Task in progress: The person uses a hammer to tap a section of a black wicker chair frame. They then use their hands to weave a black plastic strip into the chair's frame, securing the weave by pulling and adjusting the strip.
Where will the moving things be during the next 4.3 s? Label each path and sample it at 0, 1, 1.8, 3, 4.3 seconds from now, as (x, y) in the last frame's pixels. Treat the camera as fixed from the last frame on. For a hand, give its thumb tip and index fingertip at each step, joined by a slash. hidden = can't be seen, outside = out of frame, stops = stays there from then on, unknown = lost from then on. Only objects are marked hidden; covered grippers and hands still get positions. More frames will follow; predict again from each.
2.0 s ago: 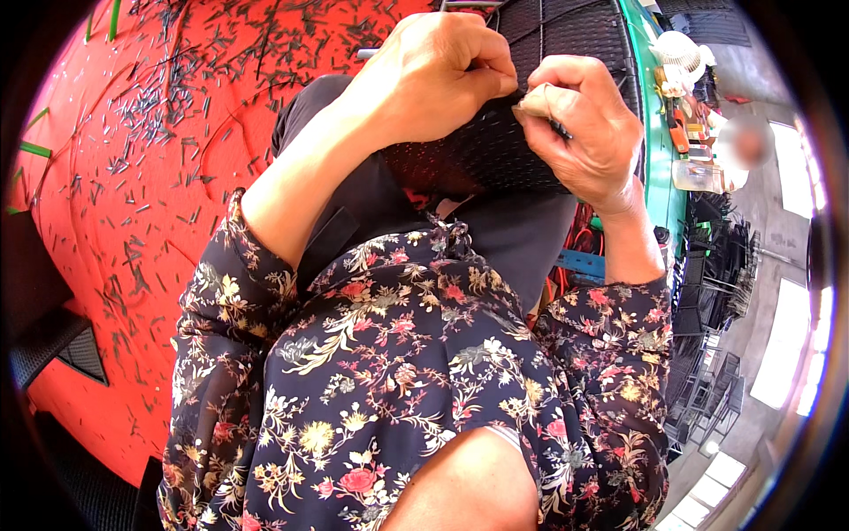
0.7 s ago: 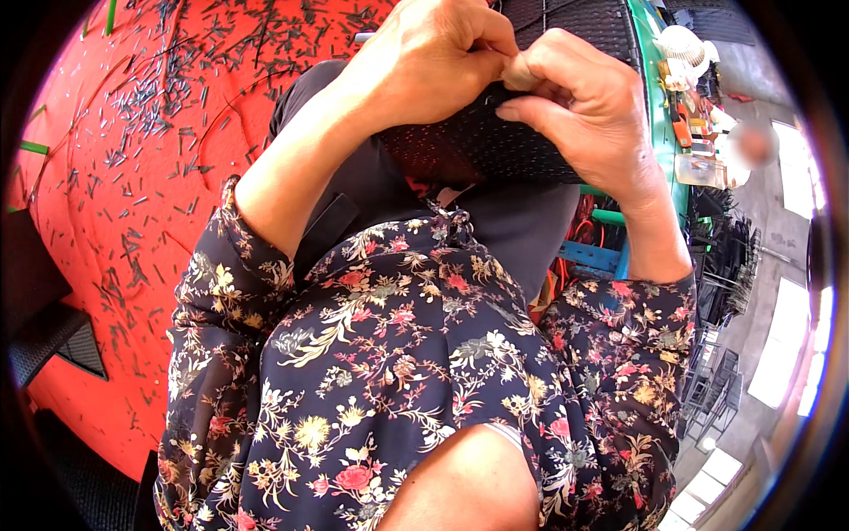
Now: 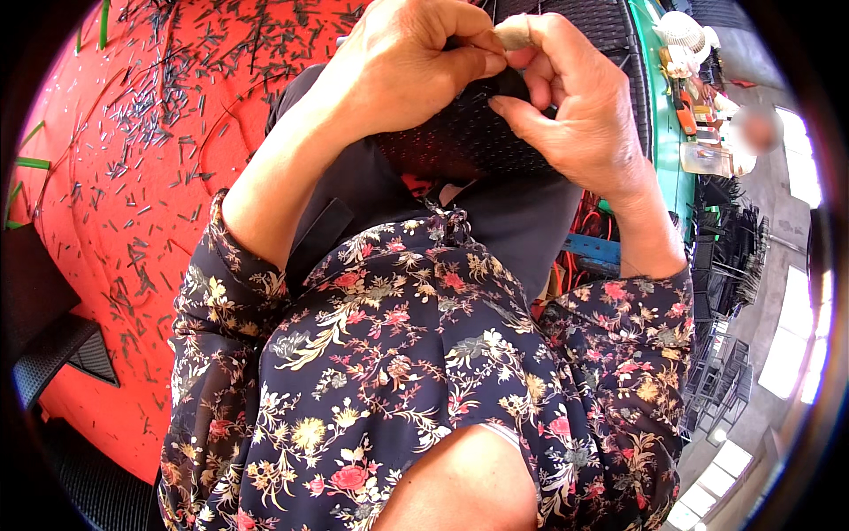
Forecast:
black wicker chair frame: (497, 126) (490, 126) (538, 107) (584, 124) (544, 138)
black plastic weaving strip: hidden hidden (491, 73) (491, 70) (471, 76)
left hand: (489, 66)/(486, 64) (494, 63)/(496, 57) (477, 71)/(487, 61) (457, 102)/(500, 65) (457, 90)/(455, 60)
right hand: (503, 102)/(501, 27) (490, 89)/(499, 10) (478, 87)/(438, 85) (492, 62)/(461, 36) (487, 46)/(460, 33)

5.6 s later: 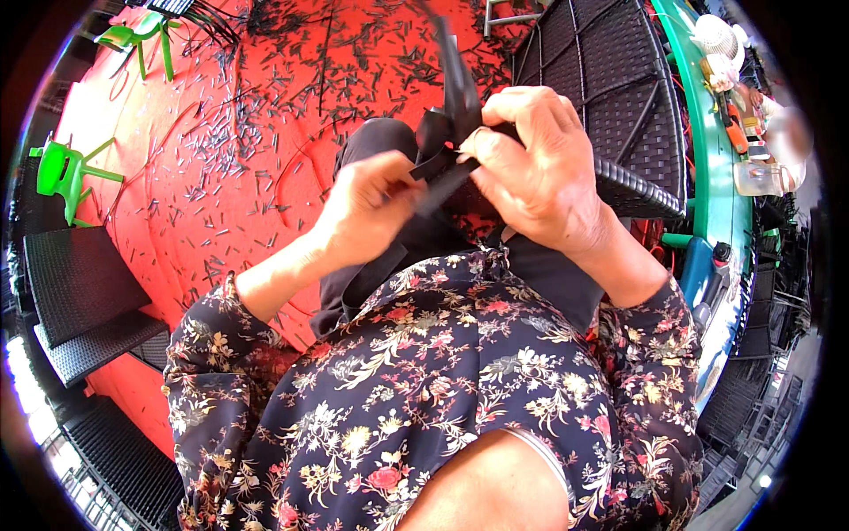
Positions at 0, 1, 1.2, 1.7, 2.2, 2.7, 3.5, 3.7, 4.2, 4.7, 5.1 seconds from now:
black wicker chair frame: (590, 119) (565, 110) (565, 104) (567, 134) (574, 164) (579, 169) (582, 176) (582, 175) (582, 168) (570, 184) (573, 177)
black plastic weaving strip: (440, 189) (579, 155) (579, 132) (603, 156) (578, 52) (553, 86) (520, 94) (516, 92) (507, 95) (496, 103) (484, 111)
left hand: (412, 199)/(419, 190) (514, 161)/(519, 106) (514, 164)/(512, 109) (533, 198)/(515, 129) (522, 182)/(529, 141) (509, 178)/(539, 121) (488, 164)/(536, 129) (496, 162)/(533, 131) (479, 157)/(524, 122) (481, 157)/(520, 121) (474, 157)/(522, 114)
right hand: (474, 170)/(479, 142) (547, 138)/(549, 146) (560, 130)/(549, 157) (589, 165)/(591, 195) (563, 43)/(572, 80) (540, 38)/(547, 67) (495, 56)/(512, 82) (491, 52)/(507, 80) (483, 72)/(492, 82) (505, 147)/(494, 130) (509, 152)/(514, 138)

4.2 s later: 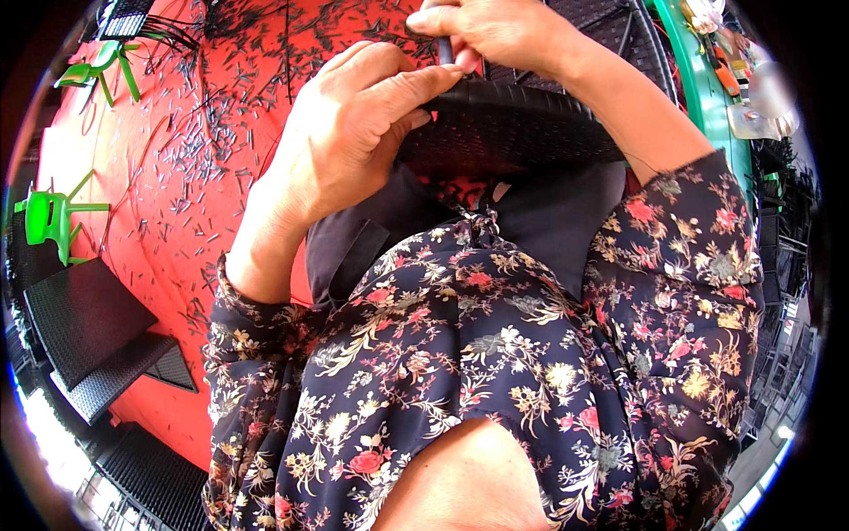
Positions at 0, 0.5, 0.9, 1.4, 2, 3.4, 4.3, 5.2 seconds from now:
black wicker chair frame: (531, 106) (516, 125) (520, 118) (518, 116) (501, 101) (510, 93) (491, 100) (498, 105)
black plastic weaving strip: (446, 49) (430, 58) (415, 68) (393, 83) (409, 123) (438, 90) (389, 144) (365, 138)
left hand: (415, 115)/(453, 68) (414, 114)/(445, 66) (409, 116)/(448, 60) (363, 36)/(372, 11) (392, 124)/(374, 110) (401, 100)/(391, 80) (400, 127)/(381, 123) (376, 118)/(367, 114)
right hand: (411, 30)/(428, 40) (433, 96)/(423, 83) (442, 102)/(447, 87) (442, 96)/(447, 81) (457, 73)/(470, 63) (479, 64)/(492, 55) (483, 61)/(492, 52) (462, 71)/(471, 56)

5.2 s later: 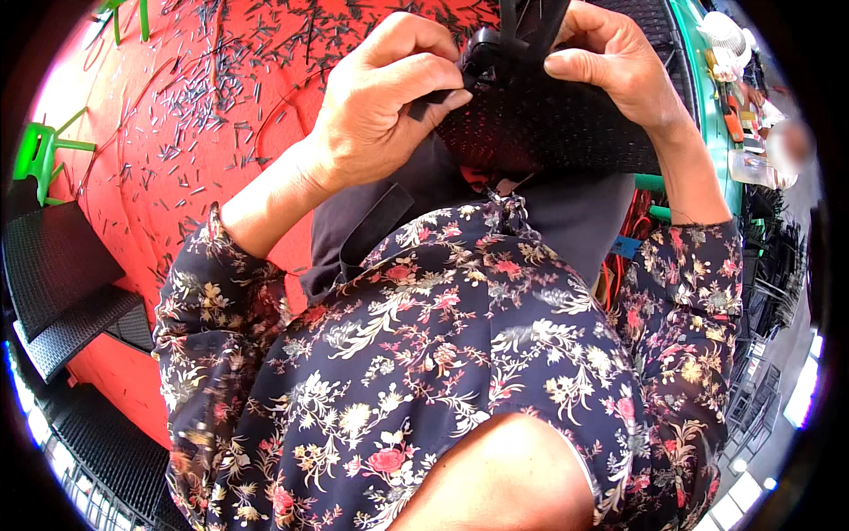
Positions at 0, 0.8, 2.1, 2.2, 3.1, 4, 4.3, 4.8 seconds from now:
black wicker chair frame: (564, 106) (567, 108) (600, 129) (604, 134) (587, 125) (566, 114) (566, 116) (571, 111)
black plastic weaving strip: (431, 102) (424, 61) (471, 35) (467, 27) (418, 95) (413, 110) (364, 66) (374, 18)
left hand: (462, 84)/(458, 78) (434, 37)/(426, 50) (491, 40)/(521, 26) (476, 45)/(513, 35) (423, 60)/(431, 55) (428, 121)/(433, 110) (403, 57)/(395, 72) (410, 18)/(407, 34)
right hand: (541, 68)/(551, 57) (536, 67)/(544, 55) (525, 56)/(534, 53) (519, 55)/(532, 49) (510, 60)/(523, 50) (522, 68)/(525, 62) (534, 72)/(531, 56) (536, 66)/(535, 53)

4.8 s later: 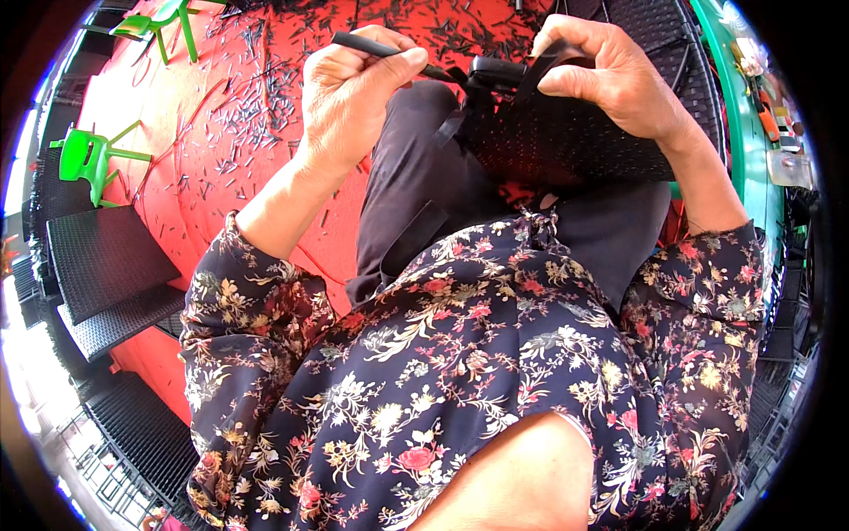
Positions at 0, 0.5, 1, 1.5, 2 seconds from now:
black wicker chair frame: (581, 122) (592, 131) (619, 139) (607, 141) (607, 158)
black plastic weaving strip: (387, 53) (409, 88) (444, 13) hidden hidden
left hand: (415, 52)/(416, 67) (404, 79)/(431, 141) (585, 114)/(585, 98) (548, 94)/(539, 74) (557, 99)/(546, 83)
right hand: (541, 82)/(540, 68) (531, 84)/(540, 71) (513, 70)/(495, 57) (559, 96)/(566, 81) (622, 121)/(621, 101)

